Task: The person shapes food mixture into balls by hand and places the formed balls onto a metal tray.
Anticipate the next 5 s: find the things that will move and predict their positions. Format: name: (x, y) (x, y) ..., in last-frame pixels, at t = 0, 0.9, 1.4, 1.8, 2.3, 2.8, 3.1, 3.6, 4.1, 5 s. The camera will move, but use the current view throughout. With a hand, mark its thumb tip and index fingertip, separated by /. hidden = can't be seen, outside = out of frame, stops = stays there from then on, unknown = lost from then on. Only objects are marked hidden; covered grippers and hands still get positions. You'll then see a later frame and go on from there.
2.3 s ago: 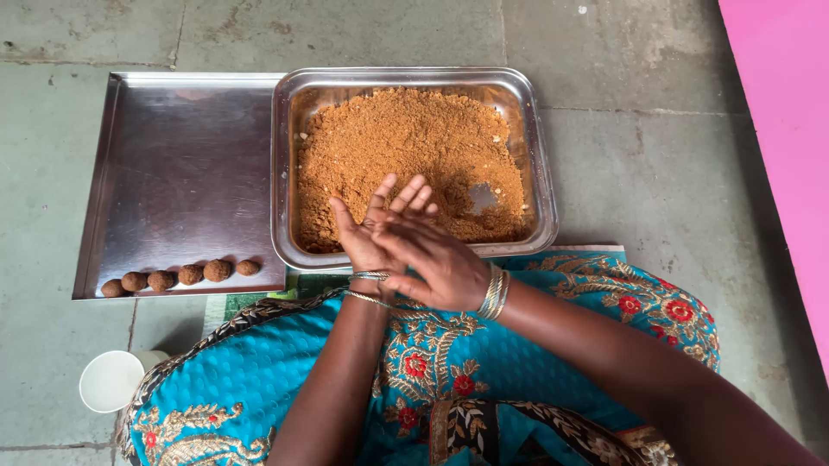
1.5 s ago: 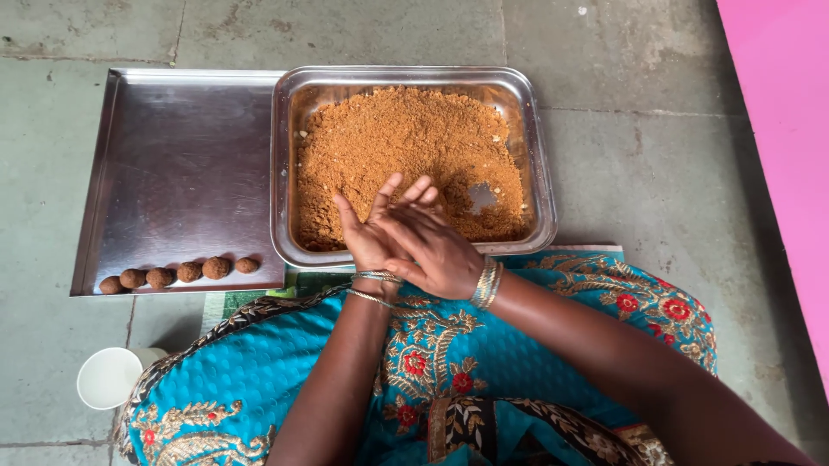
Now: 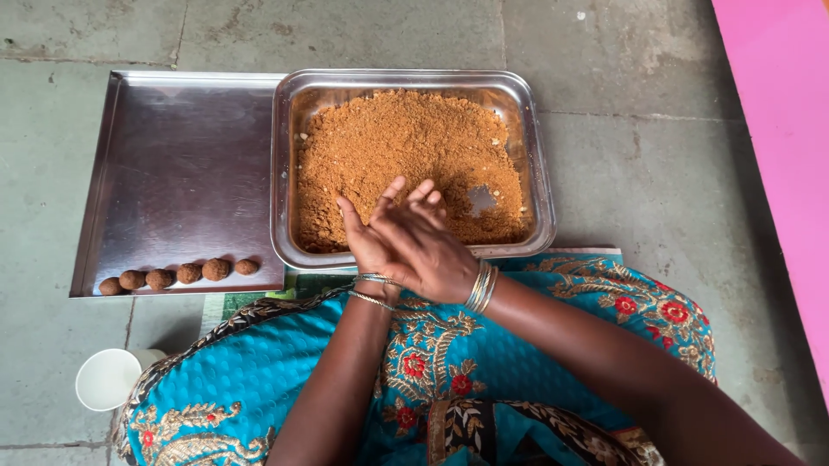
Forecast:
right hand: (384, 272)/(377, 216) (385, 267)/(375, 223) (396, 253)/(388, 227) (390, 270)/(384, 241) (384, 267)/(376, 214) (396, 275)/(390, 220) (391, 262)/(393, 208) (394, 290)/(386, 229) (382, 276)/(376, 218) (394, 294)/(388, 228)

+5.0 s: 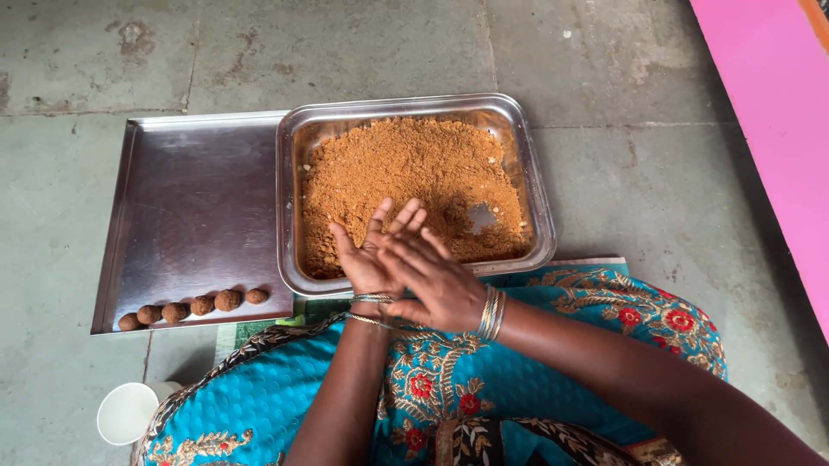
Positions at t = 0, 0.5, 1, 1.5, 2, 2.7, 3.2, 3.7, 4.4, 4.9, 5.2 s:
right hand: (390, 312)/(381, 247) (379, 287)/(376, 230) (390, 303)/(385, 240) (384, 290)/(381, 236) (395, 305)/(387, 247) (390, 308)/(383, 247) (385, 283)/(382, 231) (390, 304)/(384, 245) (384, 311)/(373, 253) (391, 281)/(386, 233) (387, 277)/(383, 230)

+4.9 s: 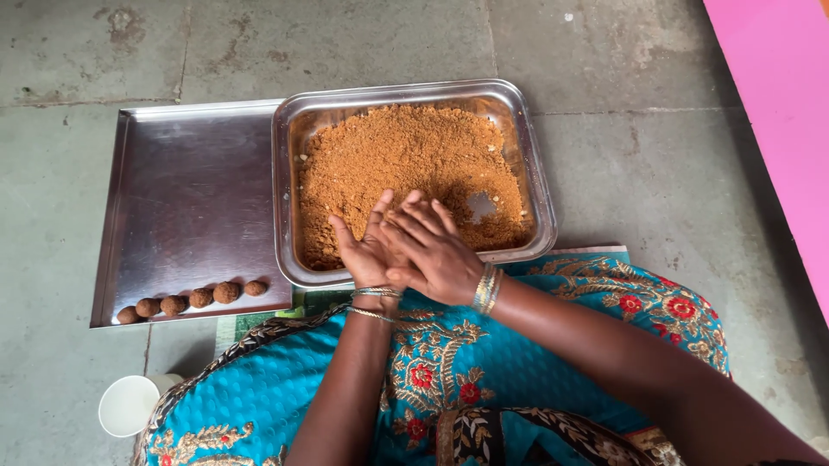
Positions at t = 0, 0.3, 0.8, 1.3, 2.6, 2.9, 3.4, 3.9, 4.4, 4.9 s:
left hand: (328, 218)/(391, 192) (333, 218)/(396, 197) (324, 220)/(387, 193) (330, 221)/(393, 195) (333, 219)/(396, 193) (333, 219)/(398, 196) (331, 216)/(394, 193) (344, 220)/(406, 200) stops
right hand: (390, 274)/(386, 226) (387, 271)/(382, 223) (386, 305)/(374, 245) (392, 278)/(389, 224) (388, 276)/(384, 225) (386, 272)/(379, 223) (391, 300)/(381, 240) (393, 270)/(389, 221) (391, 301)/(381, 241) (390, 280)/(384, 227)

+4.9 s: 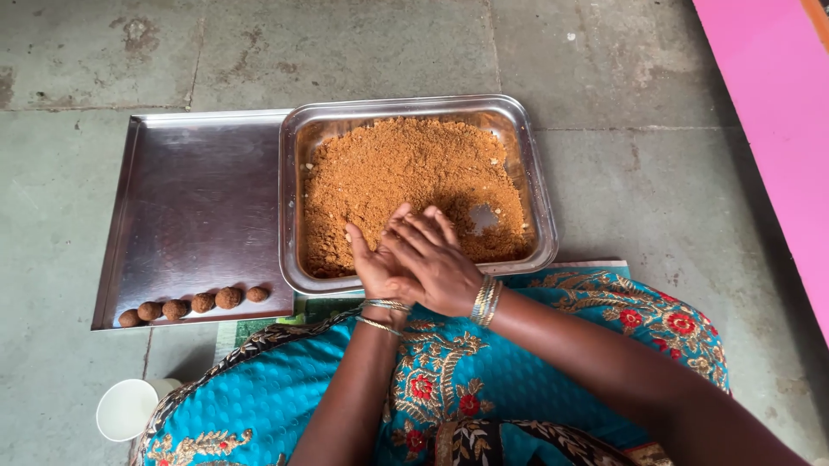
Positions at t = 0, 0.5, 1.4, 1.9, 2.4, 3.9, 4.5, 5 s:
left hand: (344, 226)/(408, 207) (335, 225)/(397, 204) (330, 225)/(389, 203) (340, 225)/(401, 210) (329, 226)/(388, 204) (338, 226)/(401, 208) (339, 223)/(403, 208) (334, 225)/(395, 204)
right hand: (391, 286)/(387, 234) (386, 312)/(379, 248) (395, 292)/(389, 239) (380, 299)/(372, 245) (393, 295)/(384, 241) (385, 290)/(380, 235) (382, 295)/(375, 241) (394, 292)/(389, 237)

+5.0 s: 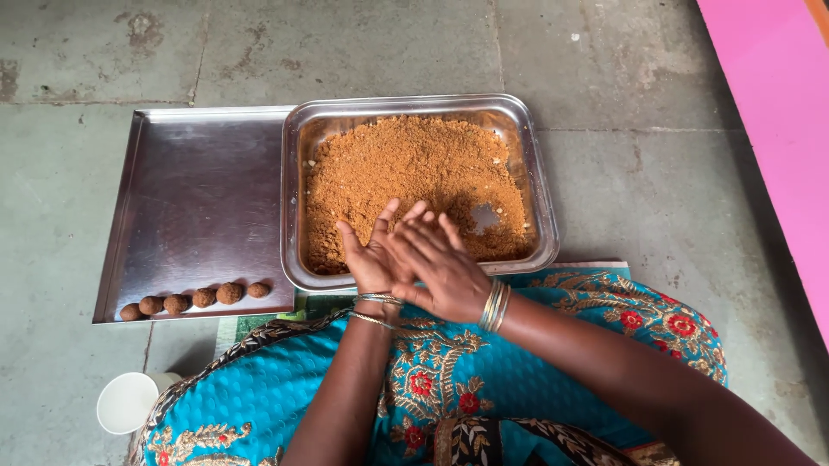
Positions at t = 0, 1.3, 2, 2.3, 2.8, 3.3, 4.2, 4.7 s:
right hand: (395, 290)/(391, 235) (396, 291)/(393, 236) (388, 307)/(380, 246) (391, 300)/(386, 240) (389, 280)/(390, 227) (390, 303)/(386, 243) (407, 259)/(402, 220) (393, 306)/(380, 247)

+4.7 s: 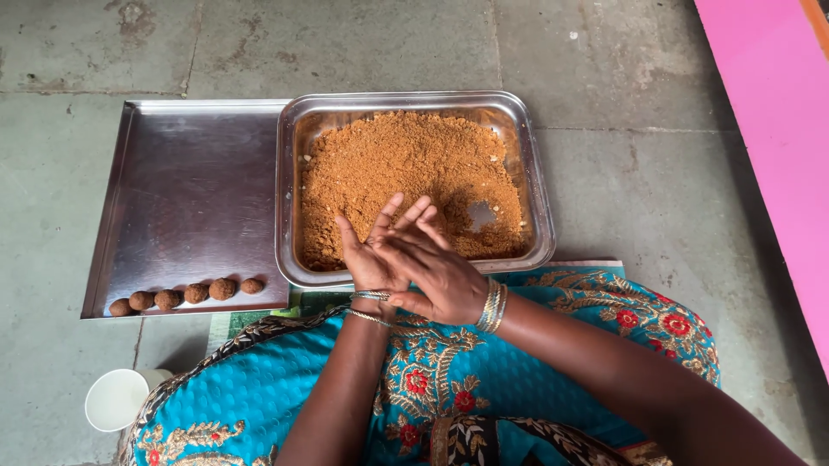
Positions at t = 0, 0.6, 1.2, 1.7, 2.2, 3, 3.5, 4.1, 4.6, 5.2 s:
right hand: (391, 303)/(377, 243) (395, 296)/(386, 234) (386, 289)/(382, 226) (380, 314)/(369, 248) (384, 284)/(381, 223) (387, 310)/(377, 244) (385, 288)/(384, 226) (377, 300)/(368, 235) (387, 307)/(379, 239) (404, 247)/(400, 203)

